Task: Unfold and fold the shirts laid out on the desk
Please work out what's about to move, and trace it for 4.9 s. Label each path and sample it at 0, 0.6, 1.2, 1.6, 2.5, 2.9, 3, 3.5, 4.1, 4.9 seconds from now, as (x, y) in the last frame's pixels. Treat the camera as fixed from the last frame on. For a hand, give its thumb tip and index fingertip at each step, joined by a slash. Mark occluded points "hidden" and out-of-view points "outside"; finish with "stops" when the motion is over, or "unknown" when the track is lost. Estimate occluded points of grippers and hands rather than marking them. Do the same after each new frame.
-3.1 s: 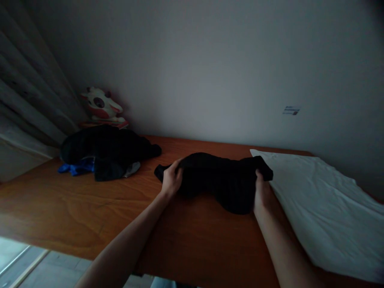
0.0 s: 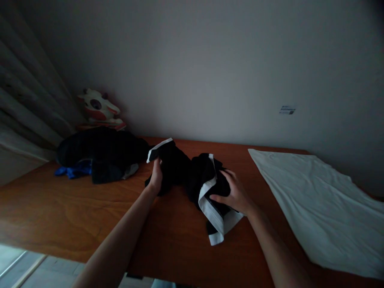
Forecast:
black T-shirt with white trim and red logo: (195, 180) (208, 167) (205, 172) (205, 176) (216, 204) (217, 202) (212, 207) (210, 189) (209, 187) (206, 196)
left hand: (158, 154)/(173, 157) (156, 153)/(158, 151) (179, 172)/(172, 158) (177, 163)/(174, 158) (182, 165)/(189, 161) (197, 183)/(195, 174) (193, 173)/(191, 166) (180, 166)/(178, 165) (173, 158)/(175, 160) (177, 169)/(175, 167)

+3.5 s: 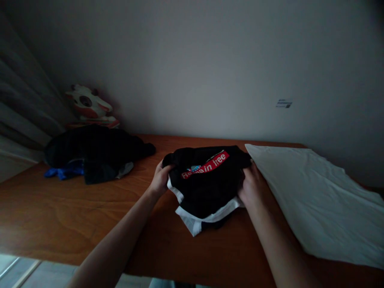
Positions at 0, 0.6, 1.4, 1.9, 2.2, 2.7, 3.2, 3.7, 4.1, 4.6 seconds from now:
black T-shirt with white trim and red logo: (207, 186) (206, 183) (203, 193) (205, 216) (204, 208) (201, 201) (197, 168) (203, 201) (191, 178) (189, 181)
left hand: (176, 163)/(174, 163) (169, 155)/(171, 157) (173, 167)/(171, 164) unknown
right hand: (242, 162)/(241, 159) (245, 164)/(245, 165) (227, 176)/(229, 176) (219, 184)/(218, 183) (239, 169)/(239, 172) (227, 173)/(229, 178) (276, 149)/(270, 150) (287, 238)/(274, 232) (256, 154)/(255, 145) (200, 222)/(203, 208)

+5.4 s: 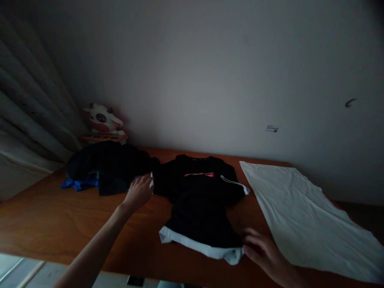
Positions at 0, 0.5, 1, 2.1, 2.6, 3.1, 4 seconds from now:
black T-shirt with white trim and red logo: (198, 204) (195, 208) (189, 194) (199, 188) (204, 193) (206, 191) (202, 193)
left hand: (154, 187)/(156, 181) (168, 197)/(167, 185) (161, 181)/(164, 176) (200, 246)/(196, 207) (174, 208)/(180, 201) (196, 241)/(197, 217) (179, 196)/(177, 199)
right hand: (245, 239)/(243, 237) (232, 192)/(236, 193) (255, 173)/(255, 175) (223, 212)/(217, 212) (256, 233)/(248, 226) (225, 222)/(218, 206) (215, 211)/(213, 206)

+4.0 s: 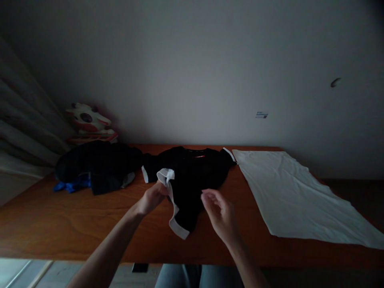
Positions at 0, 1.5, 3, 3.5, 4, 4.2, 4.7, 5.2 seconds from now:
black T-shirt with white trim and red logo: (191, 182) (193, 180) (196, 158) (194, 170) (192, 178) (192, 181) (191, 189) (192, 184)
left hand: (168, 187)/(166, 190) (151, 205)/(165, 199) (137, 170)/(141, 162) (133, 185)/(133, 176) (124, 195)/(125, 192) (122, 204)/(127, 199) (125, 211)/(129, 210) (129, 208)/(126, 205)
right hand: (203, 197)/(202, 193) (243, 210)/(231, 196) (271, 183)/(259, 172) (267, 193)/(259, 181) (268, 200)/(268, 196) (266, 212)/(264, 204) (261, 219)/(259, 215) (259, 218)/(261, 213)

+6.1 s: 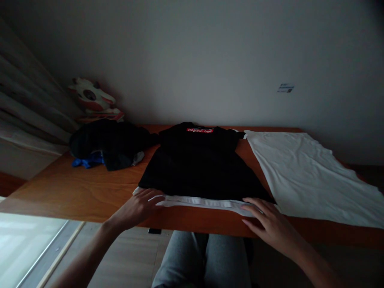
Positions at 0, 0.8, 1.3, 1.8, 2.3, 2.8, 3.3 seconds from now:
black T-shirt with white trim and red logo: (200, 166) (200, 167) (200, 167) (200, 167) (200, 168) (200, 170) (201, 179)
left hand: (157, 204)/(164, 200) (167, 200)/(170, 200) (160, 205)/(167, 202) (149, 202)/(158, 200) (137, 202)/(144, 200) (130, 197)/(133, 197) unknown
right hand: (250, 215)/(243, 207) (248, 211)/(239, 208) (249, 216)/(243, 212) (259, 211)/(251, 208) (264, 214)/(258, 210) (278, 215)/(268, 211) (274, 223)/(274, 223)

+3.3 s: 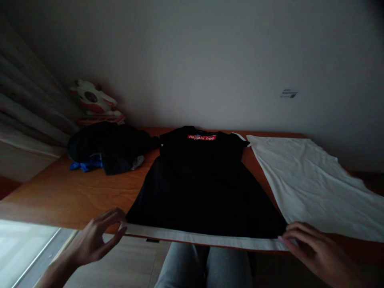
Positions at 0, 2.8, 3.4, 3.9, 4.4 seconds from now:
black T-shirt with white trim and red logo: (202, 186) (203, 172) (200, 171) (201, 195) (200, 196)
right hand: (280, 236)/(281, 235) (291, 195)/(281, 193) (253, 185)/(256, 177) (257, 212)/(258, 209) (245, 161)/(252, 162)

